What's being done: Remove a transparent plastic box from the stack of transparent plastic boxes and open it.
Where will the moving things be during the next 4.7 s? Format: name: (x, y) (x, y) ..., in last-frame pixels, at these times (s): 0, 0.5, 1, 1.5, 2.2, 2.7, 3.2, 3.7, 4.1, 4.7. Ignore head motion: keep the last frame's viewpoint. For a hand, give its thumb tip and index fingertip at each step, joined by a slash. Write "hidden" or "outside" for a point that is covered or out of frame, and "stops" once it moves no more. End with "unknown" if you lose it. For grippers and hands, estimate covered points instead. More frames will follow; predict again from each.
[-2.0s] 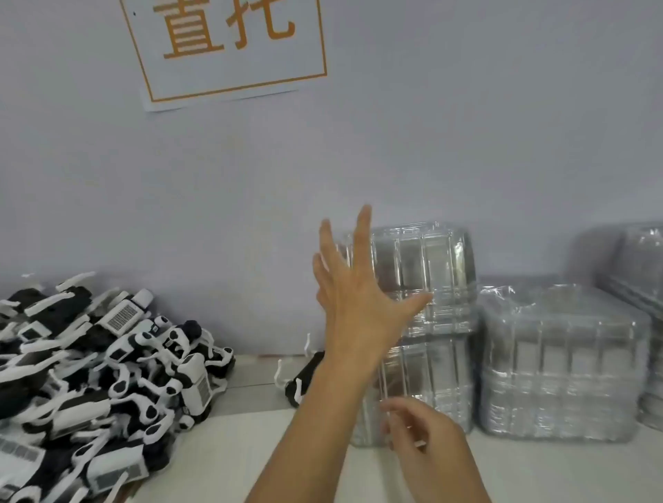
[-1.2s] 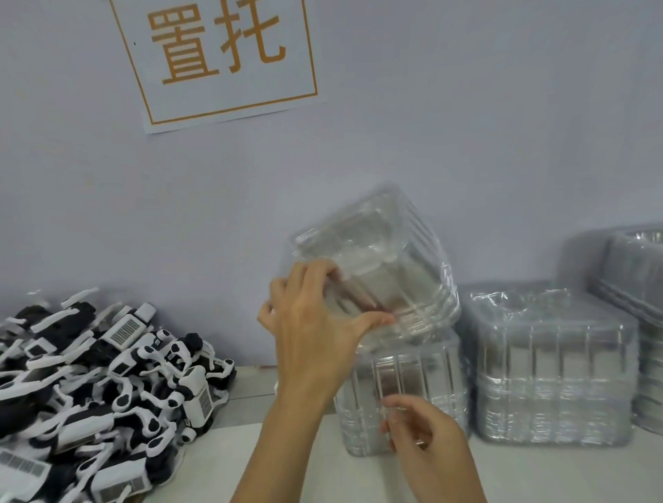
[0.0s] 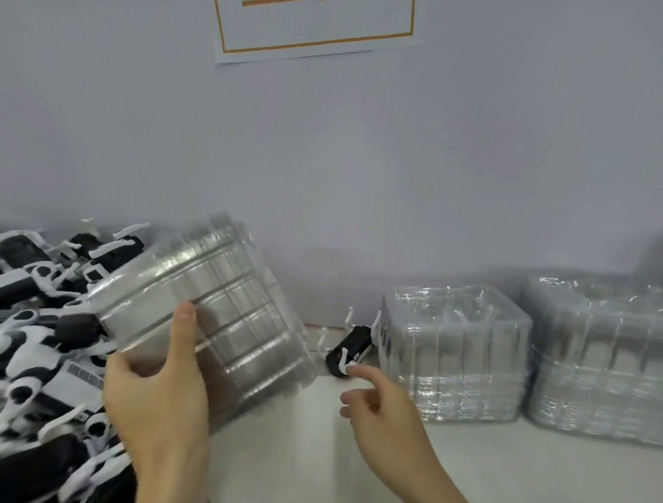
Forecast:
tall stack of clear plastic boxes: (207, 322) (212, 312) (196, 281) (319, 346) (328, 351) (329, 347) (329, 347) (337, 348) (328, 338) (327, 339)
black and white robot dog device: (350, 349) (342, 339) (369, 399) (486, 429) (484, 413) (408, 410) (266, 412) (264, 432) stops
left hand: (173, 305)/(171, 349) (180, 305)/(171, 344) (179, 284)/(161, 314) (309, 310)/(273, 333) (363, 289)/(357, 299) (420, 446)/(406, 402) (263, 424)/(283, 369) (367, 349)/(352, 333) (324, 310)/(310, 307) (302, 287)/(301, 312)
right hand: (353, 391)/(340, 370) (326, 344)/(325, 360) (401, 381)/(389, 410) (514, 375)/(524, 421) (522, 366)/(507, 400) (476, 386)/(461, 400) (424, 419)/(419, 394) (415, 420)/(404, 397) (400, 406)/(389, 393) (324, 350)/(335, 333)

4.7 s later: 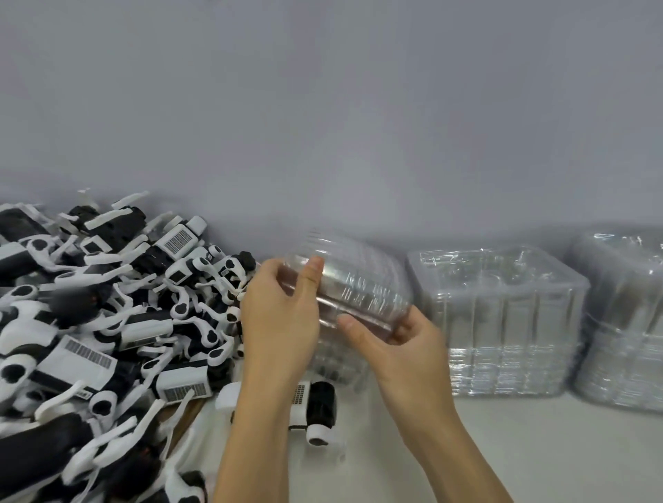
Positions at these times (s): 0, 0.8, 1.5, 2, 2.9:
tall stack of clear plastic boxes: (347, 306) (349, 326) (329, 326) stops
short stack of clear plastic boxes: hidden (261, 269) (292, 229) (397, 283) (485, 318)
left hand: (315, 250)/(314, 278) (288, 259)/(253, 255) (327, 233)/(284, 216) (442, 307)/(388, 281) (509, 367)/(453, 261)
right hand: (343, 320)/(355, 301) (361, 340)/(364, 320) (364, 362)/(371, 409) (436, 399)/(419, 356) (560, 390)/(519, 345)

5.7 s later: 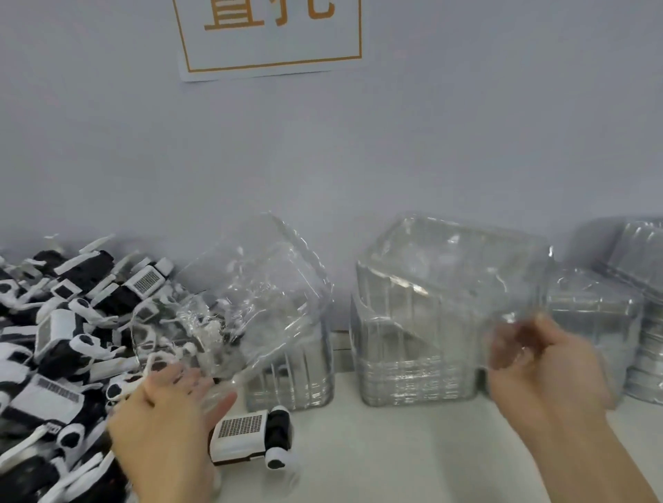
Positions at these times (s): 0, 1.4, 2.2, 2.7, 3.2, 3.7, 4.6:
short stack of clear plastic boxes: (454, 290) (394, 283) stops
single clear plastic box: (240, 306) (376, 326) (352, 344) (348, 337) (326, 329) (343, 347) (382, 282)
left hand: (161, 384)/(188, 368) (394, 349)/(402, 352) (353, 335)/(363, 325) (340, 329)/(349, 321) (263, 336)/(273, 328) (278, 345)/(294, 337) (331, 326)/(274, 292)
right hand: (516, 310)/(528, 301) (406, 325)/(405, 345) (370, 349)/(371, 309) (380, 345)/(377, 314) (403, 338)/(399, 298) (397, 351)/(397, 314) (408, 313)/(415, 287)

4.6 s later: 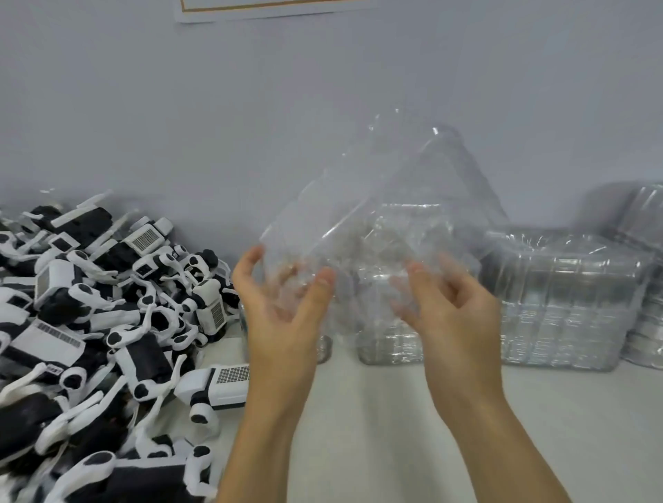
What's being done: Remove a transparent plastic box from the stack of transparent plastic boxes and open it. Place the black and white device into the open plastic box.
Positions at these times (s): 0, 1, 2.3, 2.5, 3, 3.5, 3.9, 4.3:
black and white robot dog device: (223, 387) (223, 387) (272, 336) (286, 302) (382, 313) (402, 281) (360, 305) (403, 316)
single clear plastic box: (383, 223) (401, 380) (394, 408) stops
left hand: (329, 270)/(272, 238) (356, 328)/(333, 322) (264, 340)/(268, 316) (301, 299)/(275, 271) (374, 310)/(385, 259) (337, 274)/(342, 256) (308, 286)/(311, 270) (341, 298)/(350, 291)
right hand: (409, 263)/(418, 239) (456, 362)/(473, 399) (451, 362)/(473, 374) (439, 332)/(457, 327) (376, 324)/(405, 257) (445, 253)/(412, 275) (378, 306)/(383, 277) (397, 329)/(395, 296)

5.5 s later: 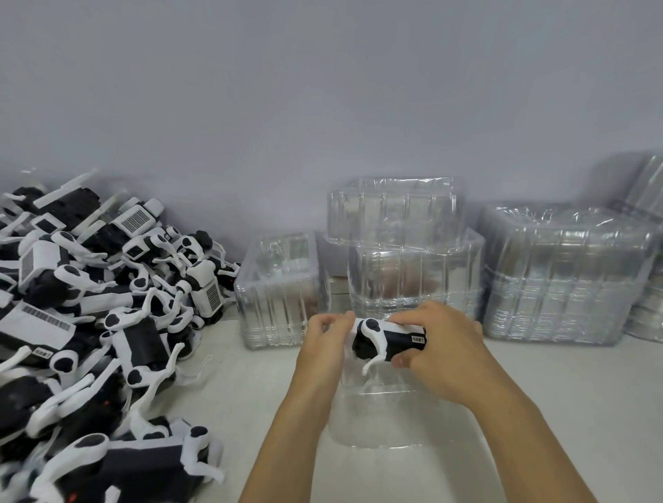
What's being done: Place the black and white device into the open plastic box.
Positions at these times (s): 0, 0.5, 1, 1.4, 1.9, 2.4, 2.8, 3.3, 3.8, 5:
black and white robot dog device: (392, 340) (389, 342) (389, 344) (391, 347) (388, 354) (379, 357) (377, 356) (384, 360) (398, 355) (389, 358)
left hand: (353, 312)/(351, 318) (345, 319)/(353, 323) (344, 319)/(352, 320) (345, 327)/(346, 314) (343, 352)/(343, 320) (341, 350)/(342, 318) (354, 334)/(345, 315) (364, 346)/(349, 313) (361, 343)/(348, 315) (361, 335)/(348, 311)
right hand: (389, 355)/(381, 332) (385, 356)/(371, 326) (387, 355)/(374, 334) (388, 357)/(372, 331) (383, 358)/(373, 344) (346, 356)/(347, 348) (348, 351)/(347, 346) (377, 347)/(351, 348) (427, 349)/(423, 325) (363, 329)/(411, 323)

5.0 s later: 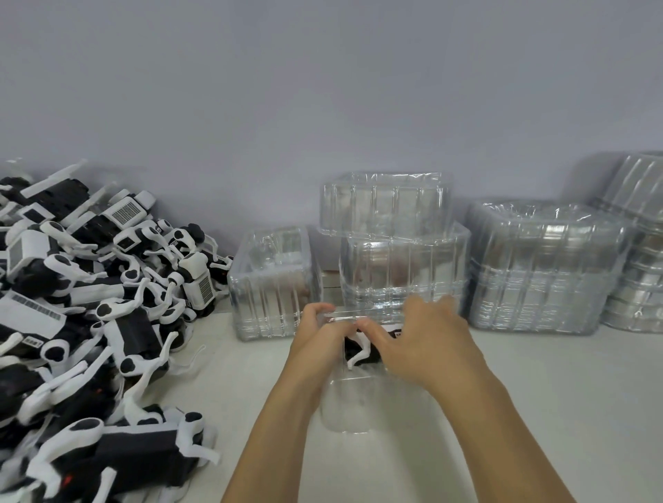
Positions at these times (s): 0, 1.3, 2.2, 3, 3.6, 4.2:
single clear plastic box: (387, 371) (388, 376) (378, 388) stops
left hand: (353, 325)/(340, 302) (354, 320)/(332, 299) (386, 368)/(369, 340) (417, 409)/(370, 359) (339, 324)/(346, 312) (345, 327)/(345, 311)
right hand: (355, 318)/(401, 314) (439, 346)/(436, 359) (417, 351)/(412, 328) (414, 350)/(408, 338) (365, 378)/(348, 370) (378, 347)/(365, 373)

